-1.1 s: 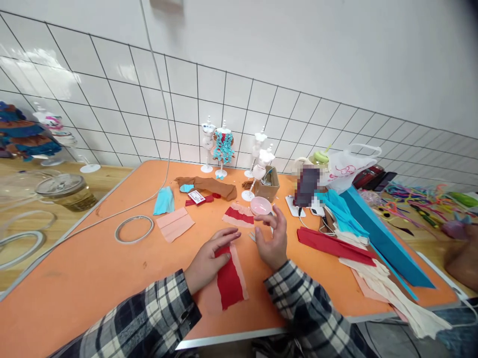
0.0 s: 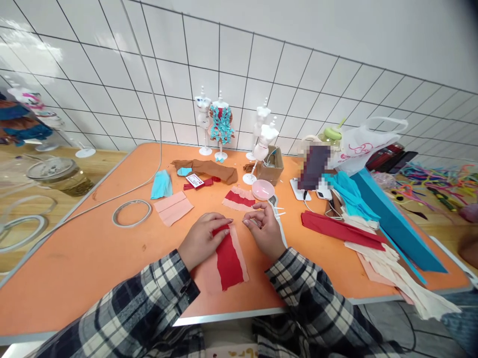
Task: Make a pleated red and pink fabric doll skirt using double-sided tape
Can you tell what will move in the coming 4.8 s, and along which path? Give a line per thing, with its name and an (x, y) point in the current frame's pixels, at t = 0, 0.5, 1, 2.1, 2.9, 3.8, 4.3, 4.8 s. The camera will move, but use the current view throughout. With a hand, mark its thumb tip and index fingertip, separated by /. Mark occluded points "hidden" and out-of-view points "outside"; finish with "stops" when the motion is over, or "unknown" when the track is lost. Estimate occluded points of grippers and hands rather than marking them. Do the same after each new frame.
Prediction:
left hand: (227, 229)/(233, 223) (231, 235)/(240, 227) (228, 233)/(235, 231) (228, 230)/(232, 232) stops
right hand: (245, 219)/(253, 210) (242, 226)/(247, 217) (245, 226)/(252, 222) (239, 225)/(243, 221) (236, 228)/(239, 226) (239, 226)/(243, 223) (238, 228)/(239, 231) (246, 228)/(248, 232)

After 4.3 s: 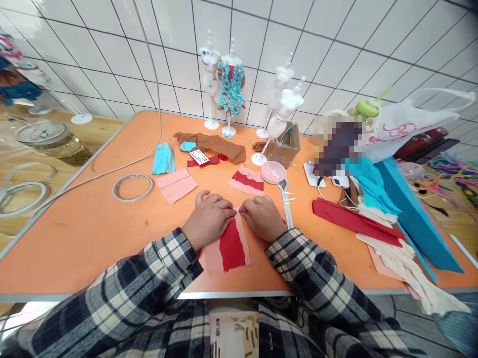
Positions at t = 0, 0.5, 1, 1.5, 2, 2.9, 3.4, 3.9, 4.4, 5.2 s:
left hand: (232, 214)/(237, 216) (233, 214)/(237, 217) (233, 210)/(237, 213) (232, 210)/(233, 212) (226, 214)/(224, 215) (206, 213)/(207, 216) (199, 216)/(200, 218) (217, 217)/(218, 216) (219, 222)/(218, 221) (215, 218)/(215, 220)
right hand: (243, 210)/(244, 213) (252, 211)/(254, 215) (243, 210)/(244, 208) (244, 210)/(244, 204) (243, 207)/(239, 199) (242, 208)/(237, 196) (240, 209)/(241, 197) (245, 215)/(243, 197) (241, 218)/(239, 205) (240, 216)/(242, 206)

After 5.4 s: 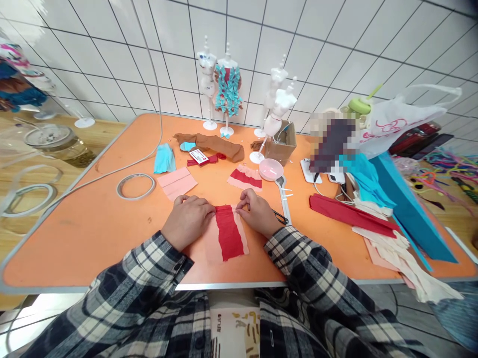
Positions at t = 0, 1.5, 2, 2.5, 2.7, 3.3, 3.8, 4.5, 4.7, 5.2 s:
left hand: (214, 212)/(214, 215) (235, 225)/(235, 214) (234, 227)/(234, 213) (232, 223)/(234, 210) (232, 224)/(235, 212) (231, 222)/(237, 209) (231, 221)/(236, 209) (225, 213)/(229, 202) (226, 203)/(227, 207) (231, 200)/(229, 210)
right hand: (240, 210)/(241, 201) (238, 206)/(237, 193) (239, 211)/(243, 193) (244, 199)/(246, 188) (243, 206)/(247, 195) (240, 206)/(242, 193) (243, 206)/(246, 188) (247, 204)/(245, 189) (246, 208)/(236, 195) (244, 211)/(229, 200)

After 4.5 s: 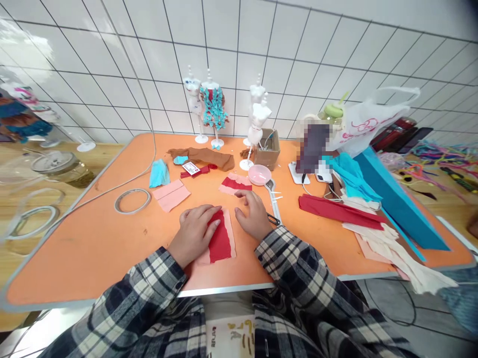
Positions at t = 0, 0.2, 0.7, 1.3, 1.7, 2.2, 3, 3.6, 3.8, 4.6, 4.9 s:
left hand: (216, 219)/(221, 209) (215, 209)/(218, 214) (220, 206)/(220, 216) (216, 211)/(218, 211) (216, 215)/(220, 216) (220, 217)/(224, 217) (224, 219)/(221, 225) (220, 216)/(216, 224) (220, 216)/(216, 224) (216, 209)/(218, 210) (222, 214)/(222, 212)
right hand: (237, 210)/(234, 195) (235, 213)/(225, 201) (234, 216)/(219, 207) (233, 217)/(216, 209) (230, 215)/(219, 213) (225, 214)/(225, 214) (227, 218)/(222, 222) (231, 220)/(217, 221) (230, 220)/(215, 222) (229, 216)/(222, 208) (232, 207)/(230, 207)

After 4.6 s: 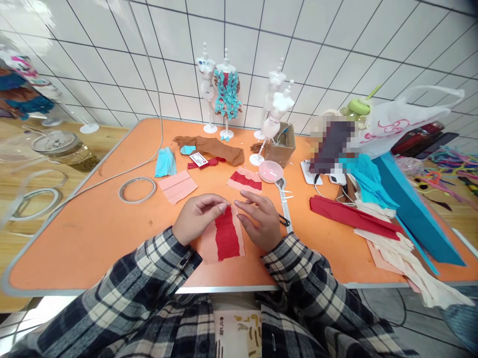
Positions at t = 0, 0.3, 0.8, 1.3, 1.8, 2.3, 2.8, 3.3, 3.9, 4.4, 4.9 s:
left hand: (227, 206)/(228, 206) (232, 211)/(232, 209) (229, 210)/(232, 208) (230, 215)/(231, 216) (232, 216)/(235, 218) (231, 213)/(233, 213) (231, 214)/(232, 216) (233, 216)/(234, 219) (230, 214)/(232, 216) (230, 214)/(232, 216) (232, 216)/(233, 221)
right hand: (240, 214)/(233, 205) (242, 204)/(240, 204) (236, 210)/(230, 208) (235, 213)/(232, 212) (239, 216)/(236, 216) (236, 210)/(234, 212) (236, 212)/(233, 212) (243, 207)/(239, 207) (237, 212)/(232, 212) (237, 210)/(236, 212) (234, 213)/(252, 180)

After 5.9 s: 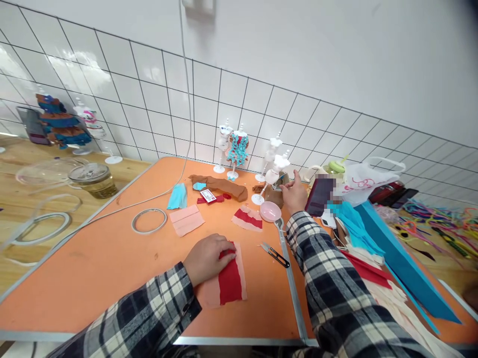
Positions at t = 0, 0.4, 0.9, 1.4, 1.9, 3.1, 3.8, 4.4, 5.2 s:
right hand: (284, 186)/(295, 172) (281, 220)/(293, 205) (252, 251)/(249, 228) (244, 249)/(243, 228) (244, 251)/(241, 237) (243, 255)/(242, 240) (249, 262)/(242, 257) (248, 263)/(242, 261) (243, 257)/(244, 256)

